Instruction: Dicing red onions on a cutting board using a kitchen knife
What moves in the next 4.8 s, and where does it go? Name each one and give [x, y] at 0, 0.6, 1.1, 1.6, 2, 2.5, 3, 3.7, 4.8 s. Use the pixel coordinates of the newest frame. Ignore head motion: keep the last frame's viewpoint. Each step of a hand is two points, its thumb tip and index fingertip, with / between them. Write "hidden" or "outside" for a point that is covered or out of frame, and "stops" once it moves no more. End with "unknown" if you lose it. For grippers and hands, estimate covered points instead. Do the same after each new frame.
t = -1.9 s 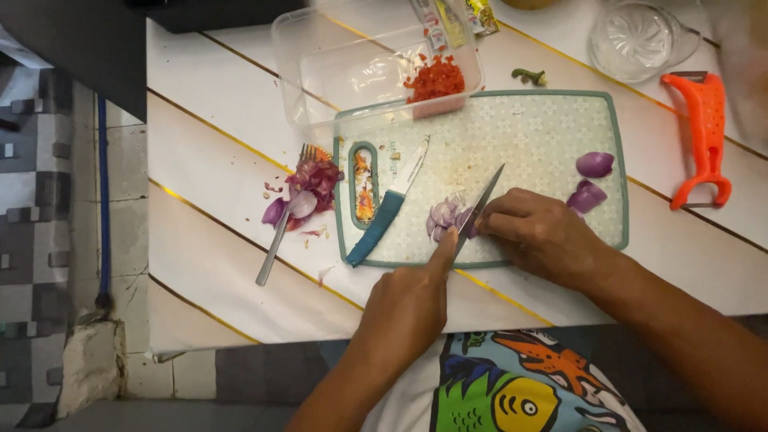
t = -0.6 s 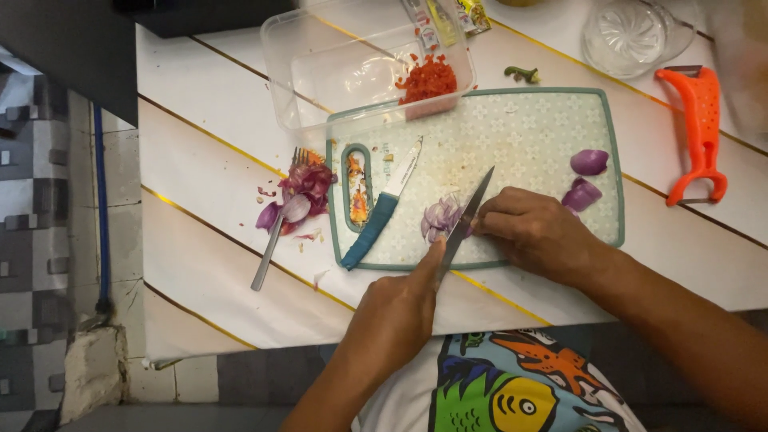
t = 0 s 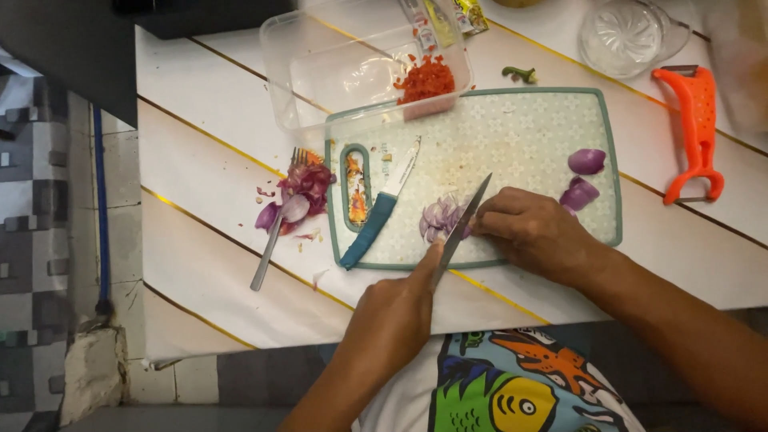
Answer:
left hand: [420, 292]/[441, 239] [428, 290]/[437, 236] [422, 292]/[443, 238] [421, 287]/[444, 237] [431, 291]/[437, 239] [427, 290]/[438, 240] [431, 291]/[436, 240] [407, 310]/[436, 245] [424, 293]/[432, 240]

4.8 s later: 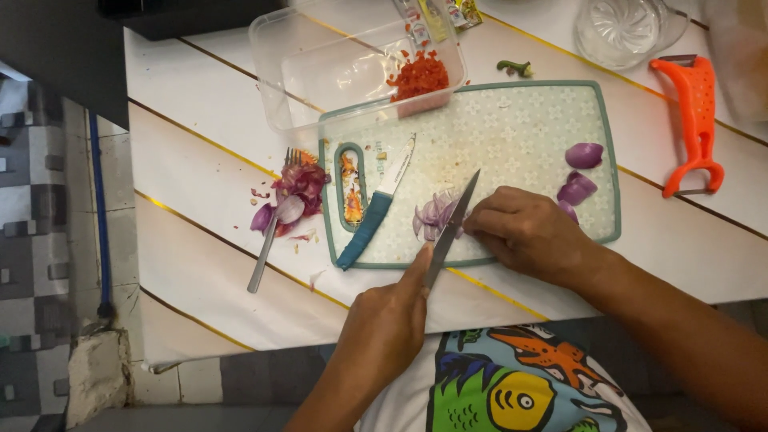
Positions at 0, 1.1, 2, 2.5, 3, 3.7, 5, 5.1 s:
left hand: [420, 297]/[428, 244] [422, 298]/[425, 246] [419, 295]/[422, 243] [428, 288]/[427, 240] [418, 302]/[420, 251] [415, 304]/[417, 255] [414, 291]/[426, 243] [414, 300]/[425, 245]
right hand: [470, 227]/[465, 228] [464, 230]/[464, 230] [466, 227]/[461, 231] [468, 231]/[460, 232] [459, 233]/[457, 233] [454, 239]/[452, 236] [459, 225]/[457, 225] [471, 218]/[457, 217]

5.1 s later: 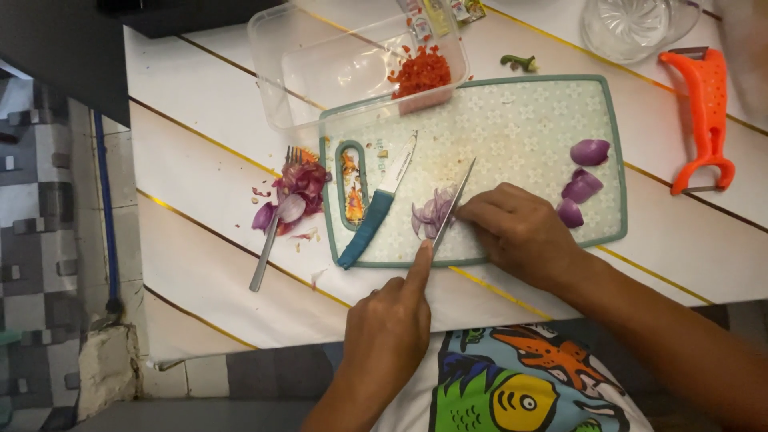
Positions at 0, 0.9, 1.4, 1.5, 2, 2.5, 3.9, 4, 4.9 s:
large kitchen knife with black handle: [436, 242] [430, 258] [425, 257] [427, 258] [406, 262] [410, 259] [401, 256] [402, 260] [383, 243]
left hand: [415, 300]/[427, 244] [394, 298]/[420, 267] [385, 294]/[411, 274] [385, 297]/[412, 275] [388, 290]/[399, 264] [389, 299]/[397, 267] [381, 307]/[382, 261] [384, 308]/[384, 262] [382, 265]/[374, 236]
right hand: [473, 217]/[459, 215] [462, 228]/[442, 225] [466, 219]/[451, 202] [465, 223]/[455, 201] [479, 223]/[488, 180] [480, 214]/[488, 175] [428, 221]/[423, 208] [414, 232]/[402, 220] [380, 190]/[345, 186]

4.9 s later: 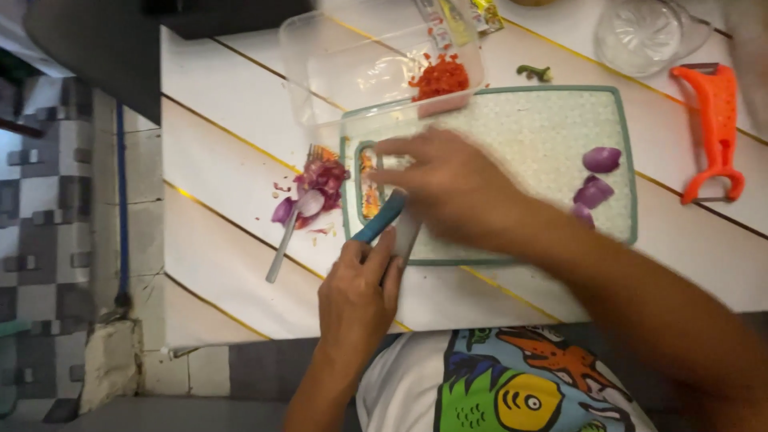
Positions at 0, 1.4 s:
left hand: [401, 261]/[394, 233] [405, 278]/[379, 259]
right hand: [404, 187]/[372, 181] [511, 224]/[506, 202]

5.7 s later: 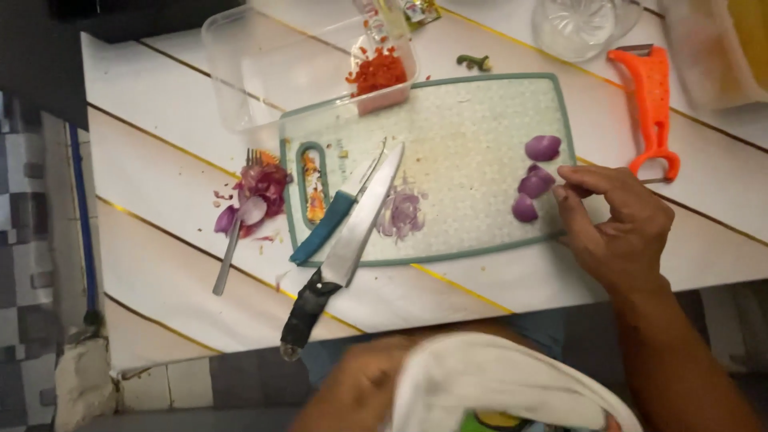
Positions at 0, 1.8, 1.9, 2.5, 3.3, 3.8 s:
red onion half: [542, 148] [541, 147] [537, 150] [458, 208] [451, 202] [467, 201]
right hand: [564, 184]/[567, 175] [551, 159]/[535, 134] [544, 164]/[530, 139] [464, 213]/[455, 207] [482, 218]/[481, 185] [531, 199]/[532, 181]

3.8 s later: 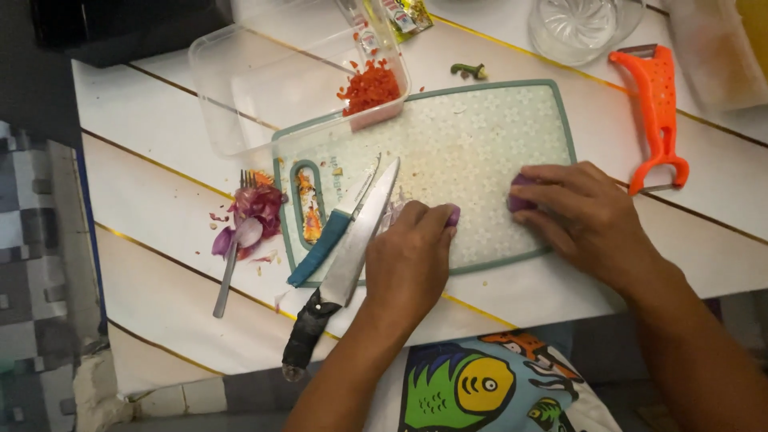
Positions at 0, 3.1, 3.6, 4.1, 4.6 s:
red onion half: [451, 216] [445, 240] stops
right hand: [516, 212]/[515, 195] [439, 245]/[434, 238] [441, 239]/[437, 233] [437, 238]/[434, 231] [444, 248]/[444, 238]

